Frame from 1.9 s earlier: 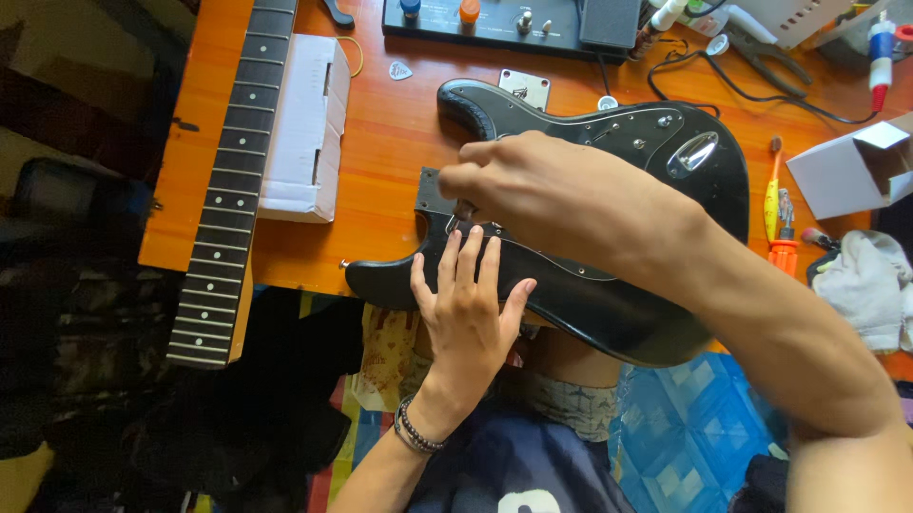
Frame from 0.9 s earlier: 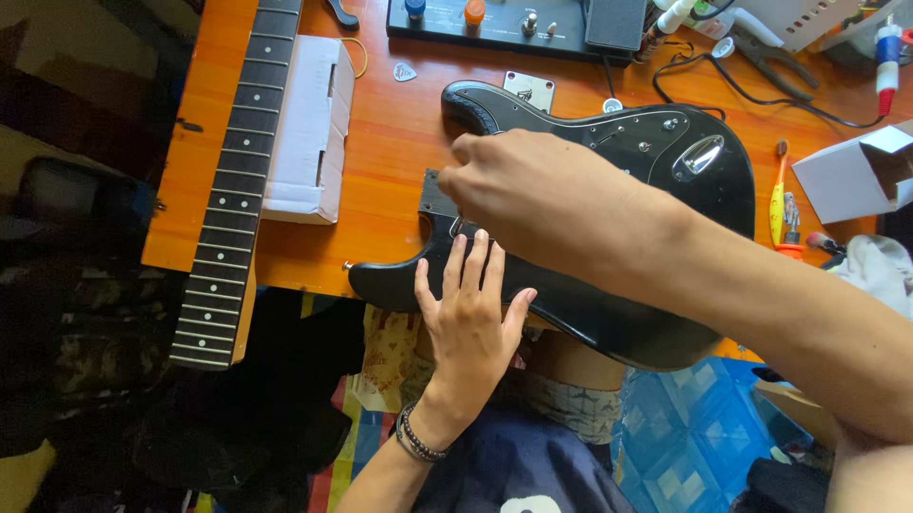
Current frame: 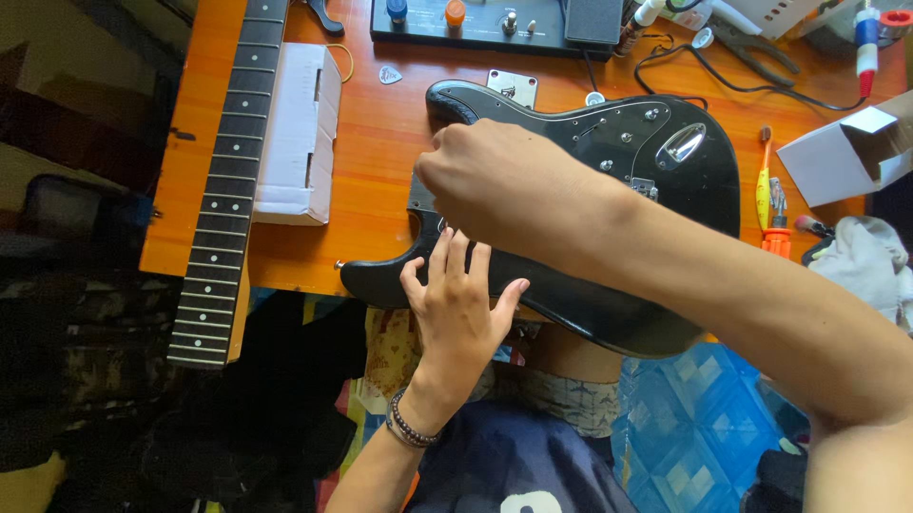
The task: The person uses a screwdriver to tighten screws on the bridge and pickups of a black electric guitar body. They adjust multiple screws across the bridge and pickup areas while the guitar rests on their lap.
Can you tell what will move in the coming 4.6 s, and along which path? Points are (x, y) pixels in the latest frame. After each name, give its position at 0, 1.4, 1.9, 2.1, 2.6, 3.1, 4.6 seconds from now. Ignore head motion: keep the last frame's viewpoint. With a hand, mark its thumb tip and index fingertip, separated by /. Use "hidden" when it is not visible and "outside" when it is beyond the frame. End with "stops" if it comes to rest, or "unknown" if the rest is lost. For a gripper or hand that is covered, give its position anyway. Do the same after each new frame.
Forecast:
black-handled screwdriver: hidden (708, 247) (708, 248) (704, 245) (687, 245) (696, 234) (696, 230)
left hand: (520, 283)/(486, 244) (626, 261)/(622, 254) stops
right hand: (458, 187)/(475, 200) (690, 246)/(726, 255) (692, 250)/(729, 254) (691, 252)/(714, 246) (687, 256)/(694, 246) (640, 249)/(718, 223) (651, 235)/(721, 218)

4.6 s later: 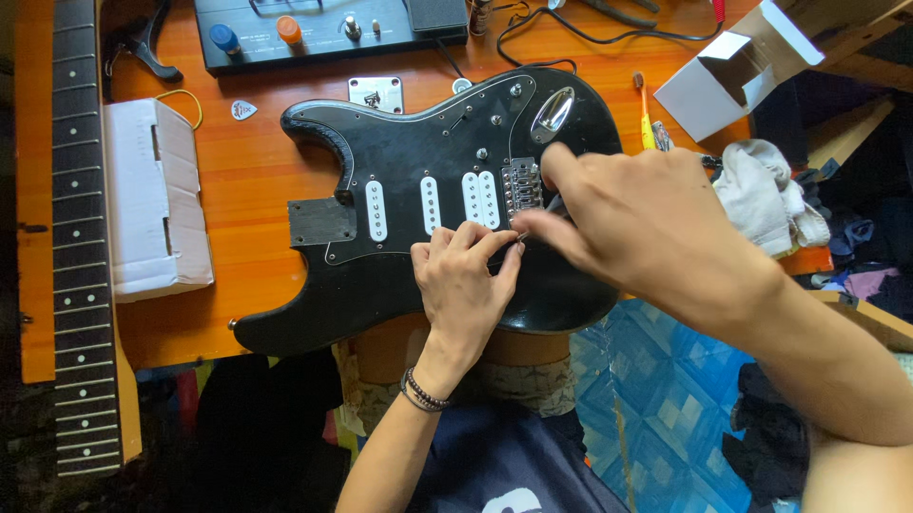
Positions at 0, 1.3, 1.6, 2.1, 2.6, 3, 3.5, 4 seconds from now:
right hand: (516, 222)/(578, 189) (526, 239)/(592, 210) (530, 233)/(582, 206) (513, 243)/(558, 180) (528, 230)/(586, 204) (511, 231)/(599, 219) (541, 232)/(557, 164) (531, 220)/(585, 197)

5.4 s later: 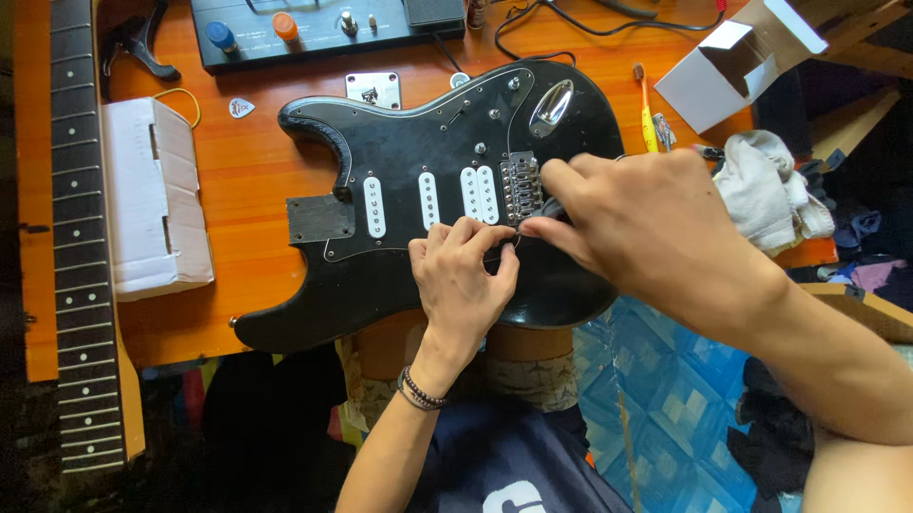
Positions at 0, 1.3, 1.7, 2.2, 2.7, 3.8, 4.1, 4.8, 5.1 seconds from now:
black-handled screwdriver: (552, 209) (553, 205) (556, 203) (554, 211) (549, 207) (548, 203) (552, 204) (556, 205) (576, 194)
right hand: (523, 229)/(581, 205) (523, 227)/(565, 180) (522, 223)/(591, 198) (534, 233)/(590, 203) (513, 219)/(575, 196) (530, 222)/(568, 195) (536, 223)/(569, 193) (536, 226)/(581, 196) (550, 217)/(580, 180)

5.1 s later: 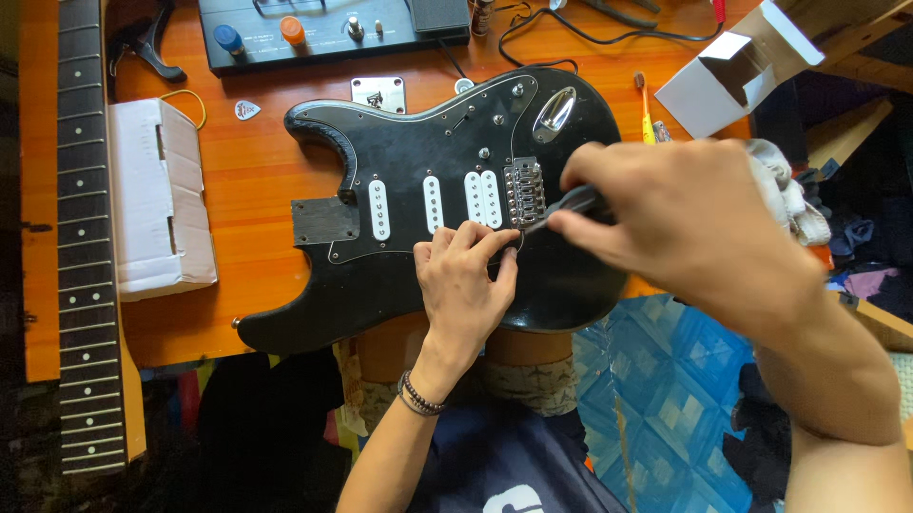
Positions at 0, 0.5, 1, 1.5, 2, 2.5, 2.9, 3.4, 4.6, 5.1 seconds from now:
black-handled screwdriver: (578, 201) (723, 70) (488, 67) (371, 81) (377, 83) (379, 85) (377, 83) (377, 61) (481, 65) (441, 85)
left hand: (509, 250)/(516, 236) (479, 260)/(482, 228) (391, 255)/(383, 222) (384, 255)/(375, 224) (382, 255)/(376, 224) (383, 256)/(377, 225) (385, 260)/(382, 230) (393, 262)/(387, 232) (445, 164)/(426, 120) (415, 157)/(427, 123)
right hand: (552, 223)/(582, 187) (733, 19)/(731, 33) (481, 84)/(482, 76) (395, 82)/(378, 84) (401, 89)/(387, 86) (400, 92)/(387, 90) (396, 91)/(392, 88) (387, 68)/(382, 65) (474, 85)/(475, 73) (440, 112)/(449, 110)

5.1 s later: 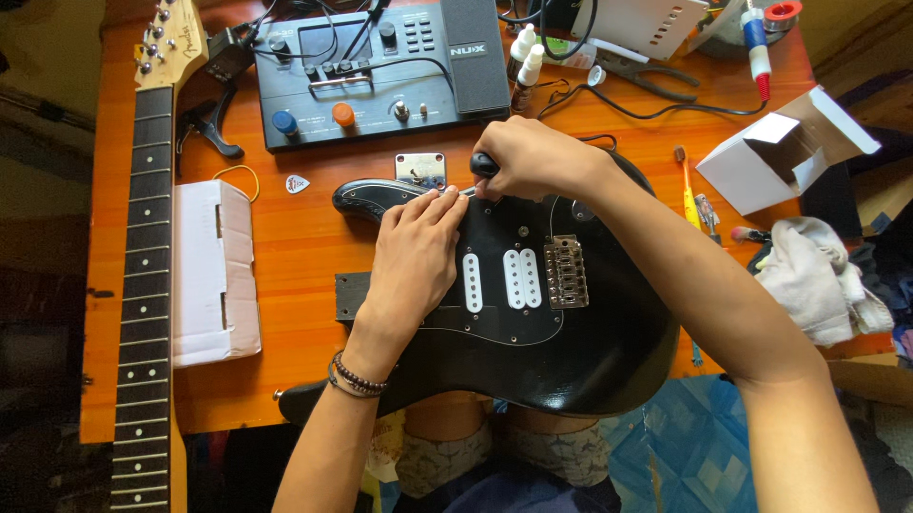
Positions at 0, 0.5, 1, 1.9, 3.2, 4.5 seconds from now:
black-handled screwdriver: (484, 167) (483, 162) (478, 161) (492, 170) (525, 138) (501, 128)
small pickguard screw: (468, 192) (468, 192) (465, 193) (469, 193) (487, 187) (485, 191)
left hand: (456, 234)/(468, 201) (449, 233)/(468, 200) (451, 237)/(468, 200) (457, 232)/(468, 198) (486, 197)/(483, 190) (485, 196)/(483, 189)
right hand: (482, 191)/(491, 189) (481, 197)/(493, 196) (480, 193)/(485, 193) (477, 186)/(495, 179) (493, 165)/(509, 128) (473, 139)/(496, 88)

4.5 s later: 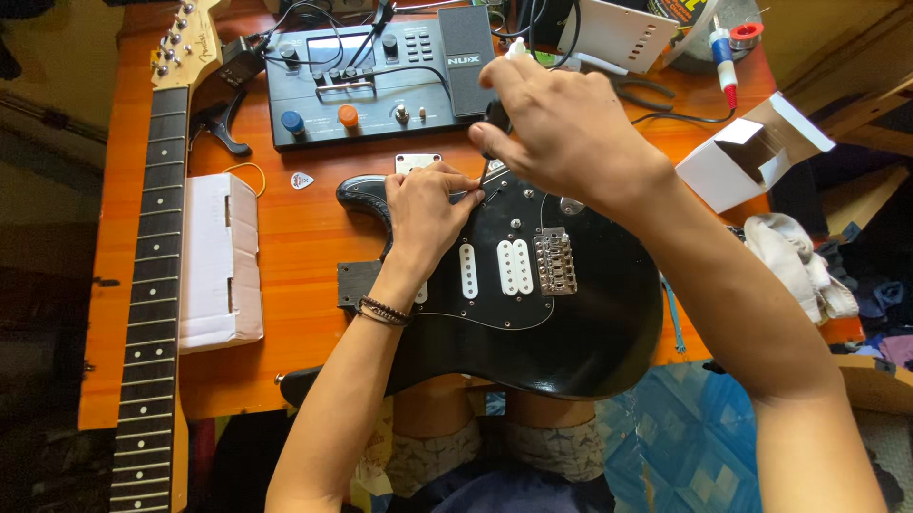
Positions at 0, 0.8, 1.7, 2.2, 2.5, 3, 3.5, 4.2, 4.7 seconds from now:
black-handled screwdriver: (496, 121) (500, 130) (490, 129) (491, 137) (487, 132) (496, 134) (493, 135) (491, 149) (492, 137)
right hand: (471, 129)/(492, 86) (495, 141)/(505, 97) (454, 134)/(509, 105) (491, 144)/(493, 109) (453, 137)/(499, 102) (480, 149)/(502, 116) (461, 148)/(509, 119) (458, 134)/(512, 121) (462, 142)/(502, 102)

